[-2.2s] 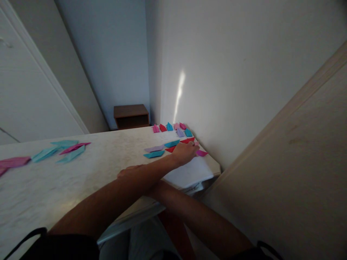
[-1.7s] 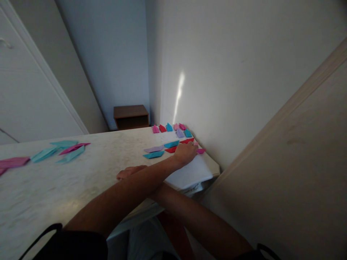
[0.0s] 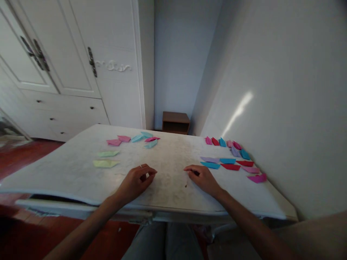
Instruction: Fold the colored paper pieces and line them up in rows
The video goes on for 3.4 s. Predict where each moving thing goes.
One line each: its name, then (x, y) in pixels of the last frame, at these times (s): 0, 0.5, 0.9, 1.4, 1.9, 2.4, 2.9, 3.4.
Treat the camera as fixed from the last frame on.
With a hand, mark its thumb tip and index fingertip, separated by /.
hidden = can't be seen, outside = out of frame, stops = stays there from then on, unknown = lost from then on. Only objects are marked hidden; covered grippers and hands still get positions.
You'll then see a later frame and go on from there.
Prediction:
light blue paper boat: (151, 144) (151, 144) (152, 146) (154, 152) (151, 169) (149, 170) (163, 172) (234, 172)
left hand: (154, 174)/(158, 175) (146, 171)/(150, 172) (145, 171)/(149, 172) (146, 170)/(148, 172) (147, 170)/(147, 168) (144, 168)/(145, 171) (146, 172)/(148, 174) (148, 174)/(148, 176)
right hand: (188, 171)/(183, 171) (163, 146)/(156, 141) (157, 147)/(154, 145) (159, 154)/(159, 152) (154, 170)/(154, 169) (155, 168)/(158, 166) (172, 169)/(172, 167) (241, 171)/(240, 172)

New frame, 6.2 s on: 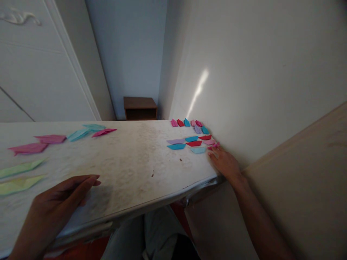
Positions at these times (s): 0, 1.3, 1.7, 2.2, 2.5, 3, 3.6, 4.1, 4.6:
yellow paper boat: (17, 186) (9, 191) (46, 190) (154, 165) (155, 164) (157, 164) (162, 156) (181, 154) (181, 153)
left hand: (92, 180)/(97, 180) outside (13, 195)/(18, 192) (147, 165)/(144, 166) (152, 166)/(148, 162) (154, 164)/(150, 161) (158, 154)/(155, 154) (177, 154)/(177, 154) (177, 158)/(178, 156)
right hand: (210, 153)/(209, 148) (157, 175)/(167, 182) (156, 175)/(163, 182) (158, 167)/(158, 169) (160, 164)/(162, 171) (161, 162)/(164, 169) (171, 164)/(174, 173) (178, 173)/(181, 182) (177, 174)/(179, 182)

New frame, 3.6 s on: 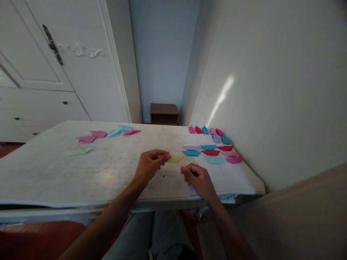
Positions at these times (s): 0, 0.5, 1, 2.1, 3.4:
yellow paper boat: (175, 159) (195, 160) (195, 160) (192, 158) (192, 158)
magenta paper boat: (131, 132) (131, 132) (131, 132) (131, 132) (128, 139)
left hand: (171, 156)/(169, 155) (191, 160)/(190, 160) (190, 164)/(192, 162) (165, 166)/(168, 160) (108, 166)/(107, 169)
right hand: (182, 167)/(184, 177) (188, 178)/(190, 187) (187, 179)/(188, 187) (187, 174)/(189, 183) (134, 139)/(134, 138)

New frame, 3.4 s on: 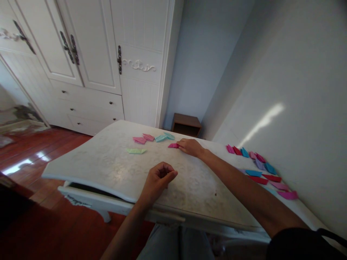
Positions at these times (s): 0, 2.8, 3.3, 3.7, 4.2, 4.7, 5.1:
magenta paper boat: (174, 146) (291, 203) (288, 202) stops
light green paper boat: (136, 151) (136, 151) (136, 151) (136, 151) (136, 151) (139, 153) (145, 153)
right hand: (180, 147)/(177, 146) (310, 205)/(307, 197) (283, 207)/(280, 200) (283, 199)/(278, 193) (222, 182)/(227, 195) (219, 189)/(223, 198) (219, 190)/(221, 198)

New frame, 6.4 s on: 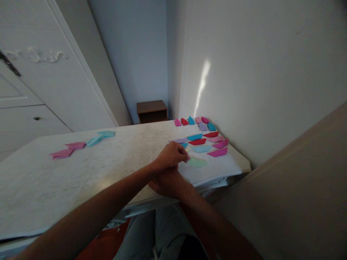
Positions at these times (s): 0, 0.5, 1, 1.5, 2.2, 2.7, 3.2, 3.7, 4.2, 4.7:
light blue folded paper plane: (107, 134) (107, 134) (107, 134) (107, 134) (107, 134) (107, 134) (107, 134) (105, 135) (114, 136) (110, 144)
left hand: (188, 159)/(187, 160) (190, 161)/(186, 157) (194, 163)/(189, 159) (194, 161)/(190, 156) (194, 160)/(191, 154) (159, 154)/(148, 164) (92, 182)/(74, 200) (83, 184)/(67, 203) (78, 183)/(64, 202) (80, 182)/(68, 198)
right hand: (149, 180)/(148, 171) (152, 181)/(147, 168) (153, 181)/(147, 172) (153, 179)/(146, 168) (154, 178)/(146, 171) (152, 178)/(151, 175) (142, 173)/(144, 177) (110, 141)/(105, 135) (118, 138)/(114, 135) (106, 151)/(113, 149)

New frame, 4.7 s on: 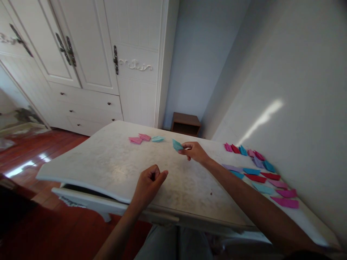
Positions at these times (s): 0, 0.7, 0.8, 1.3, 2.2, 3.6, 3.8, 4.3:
light blue folded paper plane: (177, 146) (190, 166) (193, 169) (196, 173) (252, 157) (250, 159) (252, 159) (260, 158)
left hand: (166, 172)/(156, 181) (188, 170)/(187, 173) (190, 172)/(189, 175) (194, 175)/(189, 177) (190, 174)/(186, 177) (191, 175)/(186, 177) (191, 175)/(186, 177) (189, 171)/(183, 177)
right hand: (178, 152)/(178, 151) (192, 175)/(184, 171) (194, 172)/(188, 170) (196, 171)/(192, 173) (255, 155)/(253, 156) (253, 158)/(249, 160) (248, 158)/(242, 157) (208, 186)/(203, 189)

